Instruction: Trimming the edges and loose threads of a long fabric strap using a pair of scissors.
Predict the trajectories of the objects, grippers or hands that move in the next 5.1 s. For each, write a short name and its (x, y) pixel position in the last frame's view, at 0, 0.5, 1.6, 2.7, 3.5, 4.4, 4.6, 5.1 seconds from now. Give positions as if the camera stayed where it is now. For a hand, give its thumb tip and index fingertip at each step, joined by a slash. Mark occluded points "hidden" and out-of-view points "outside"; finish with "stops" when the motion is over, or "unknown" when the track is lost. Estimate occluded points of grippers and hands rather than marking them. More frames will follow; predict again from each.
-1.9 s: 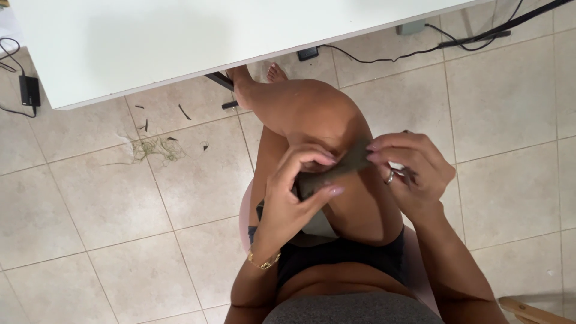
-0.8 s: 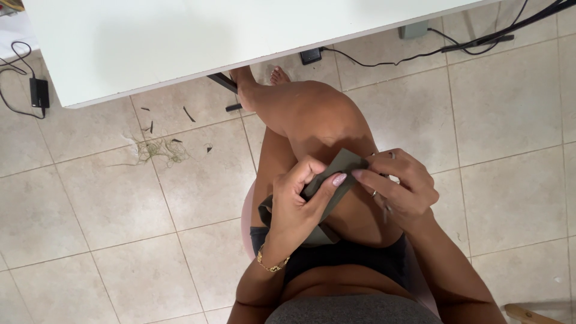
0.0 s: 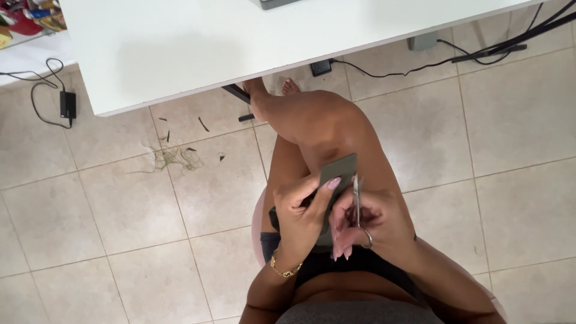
long olive green fabric strap: (331, 175) (335, 176) (336, 177) (312, 170) (325, 166) (354, 155) (359, 153) (360, 155)
small metal scissors: (357, 207) (355, 205) (375, 191) (390, 238) (404, 268) (380, 280) (389, 215) (371, 198)
left hand: (338, 179)/(331, 203) (339, 180)/(344, 174) (337, 178)/(345, 168) (326, 160)/(309, 186) (340, 161)/(321, 184) (359, 175)/(357, 171) (349, 172)/(355, 171) (349, 174)/(352, 170)
right hand: (327, 251)/(337, 231) (331, 239)/(333, 230) (360, 213)/(351, 208) (357, 233)/(355, 227) (372, 256)/(365, 267) (365, 317)/(347, 286) (384, 242)/(367, 234) (370, 207)/(350, 222)

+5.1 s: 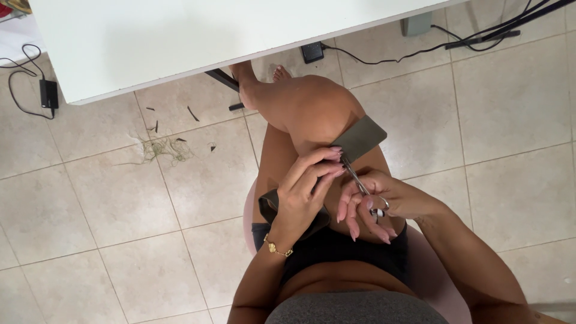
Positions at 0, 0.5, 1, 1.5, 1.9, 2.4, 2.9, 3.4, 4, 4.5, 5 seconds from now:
long olive green fabric strap: (351, 146) (350, 148) (307, 177) (305, 177) (315, 168) (318, 166) (320, 166) (318, 169) (332, 201) (328, 184) (337, 187)
small metal scissors: (363, 189) (396, 178) (392, 164) (401, 145) (449, 165) (463, 147) (408, 199) (472, 148) (407, 174) (421, 167) (404, 186)
left hand: (340, 165)/(343, 161) (339, 165)/(338, 165) (236, 155)/(238, 158) (260, 152)/(253, 142) (329, 174)/(305, 163) (323, 170)/(302, 169) (327, 169)/(304, 167) (325, 174)/(305, 170) (312, 179)/(316, 194) (282, 169)/(289, 170) (352, 198)/(336, 193)
right hand: (361, 199)/(342, 214) (369, 188)/(361, 191) (356, 152)/(359, 150) (366, 139)/(370, 144) (414, 148)/(419, 149) (450, 127)/(458, 131) (376, 192)/(374, 180) (447, 139)/(461, 128) (374, 171)/(382, 172) (391, 162)/(401, 165) (364, 181)/(379, 185)

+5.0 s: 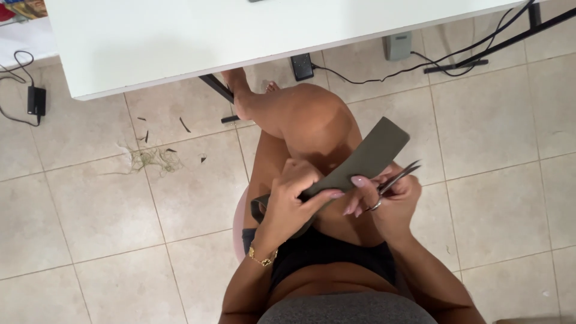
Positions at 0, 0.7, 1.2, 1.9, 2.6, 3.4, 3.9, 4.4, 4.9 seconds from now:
small metal scissors: (392, 182) (435, 159) (427, 165) (418, 178) (421, 197) (419, 203) (425, 183) (397, 187) (422, 171)
left hand: (343, 191)/(328, 187) (342, 199)/(330, 200) (337, 193)/(336, 196) (351, 199)/(341, 217) (343, 193)/(339, 219) (344, 192)/(342, 218) (344, 193)/(341, 219) (358, 203)/(311, 148) (331, 181)/(344, 172)
right hand: (354, 178)/(368, 182) (398, 145)/(403, 148) (398, 151)/(406, 143) (381, 156)/(402, 147) (375, 173)/(378, 174) (370, 185)/(371, 182) (403, 161)/(400, 161) (366, 174)/(360, 165) (388, 152)/(399, 139)

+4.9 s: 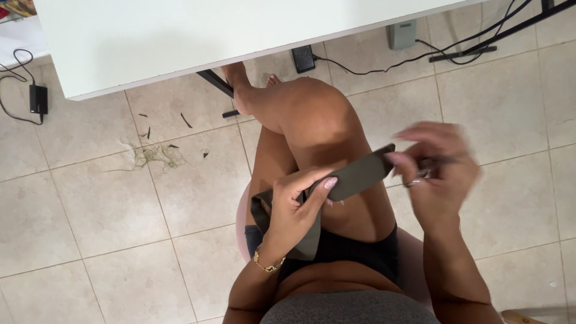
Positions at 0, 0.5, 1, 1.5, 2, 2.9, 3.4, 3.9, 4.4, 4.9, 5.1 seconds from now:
long olive green fabric strap: (338, 185) (343, 190) (346, 189) (349, 188) (348, 190) (348, 188) (351, 189) stops
small metal scissors: (428, 167) (362, 215) (367, 215) (380, 212) (375, 215) (375, 213) (379, 209) (377, 213) (382, 206) (377, 215) (378, 215)
left hand: (334, 179)/(347, 169) (337, 186)/(351, 177) (338, 185)/(353, 179) (344, 186)/(360, 181) (339, 186)/(358, 177) (341, 184)/(360, 177) (343, 187)/(361, 181) (341, 184)/(360, 176) (346, 189)/(364, 183) stops
right hand: (392, 148)/(404, 134) (355, 266)/(347, 250) (366, 255)/(352, 250) (389, 256)/(366, 252) (384, 251)/(363, 252) (389, 245)/(365, 252) (389, 232)/(367, 245) (393, 236)/(370, 247) (390, 233)/(370, 243) (389, 251)/(368, 256) (388, 249)/(367, 255)

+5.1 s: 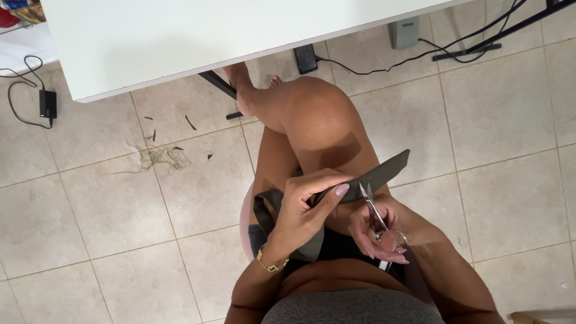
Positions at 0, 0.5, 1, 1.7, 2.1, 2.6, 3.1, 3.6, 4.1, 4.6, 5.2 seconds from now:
long olive green fabric strap: (351, 188) (353, 190) (349, 186) (348, 183) (346, 180) (348, 177) (352, 180) (352, 179) (352, 179) (346, 207) (286, 213)
small metal scissors: (377, 214) (377, 210) (394, 217) (380, 189) (365, 189) (363, 184) (374, 178) (369, 180) (368, 179) (432, 158) (359, 180)
left hand: (345, 185)/(363, 181) (344, 186)/(364, 184) (341, 183)/(360, 175) (339, 180)/(356, 172) (336, 177)/(353, 164) (342, 182)/(352, 164) (343, 183)/(356, 170) (340, 180)/(355, 169) (340, 181)/(355, 170) (356, 209)/(374, 195) (350, 175)/(355, 169)
right hand: (387, 248)/(368, 254) (390, 238)/(368, 249) (374, 249)/(366, 224) (352, 211)/(371, 194) (337, 211)/(355, 180) (343, 206)/(347, 173) (361, 192)/(365, 185) (355, 207)/(371, 177) (352, 203)/(364, 186) (400, 168)/(417, 96) (361, 169)/(361, 150)

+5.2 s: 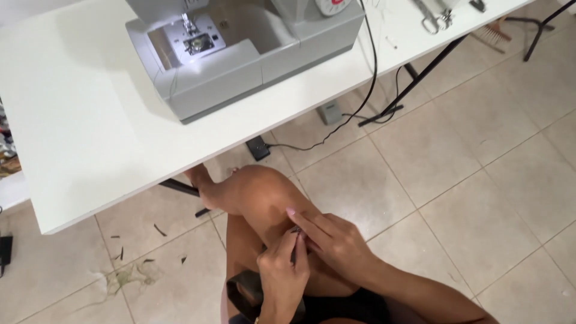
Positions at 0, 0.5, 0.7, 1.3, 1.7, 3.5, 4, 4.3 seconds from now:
long olive green fabric strap: (250, 288) (292, 276) (291, 284) (322, 273) (335, 297) (444, 253) (437, 306) (356, 246)
small metal scissors: (301, 238) (421, 35) hidden hidden hidden hidden hidden hidden
left hand: (298, 236)/(301, 230) (272, 247)/(273, 241) (265, 245)/(275, 243) (323, 294)/(307, 268) (337, 319)/outside outside/(327, 321) outside (256, 319)/(251, 296)
right hand: (303, 228)/(293, 213) (432, 31)/(423, 25) (378, 78)/(369, 81) (338, 287)/(342, 285) (335, 278)/(334, 285) unknown

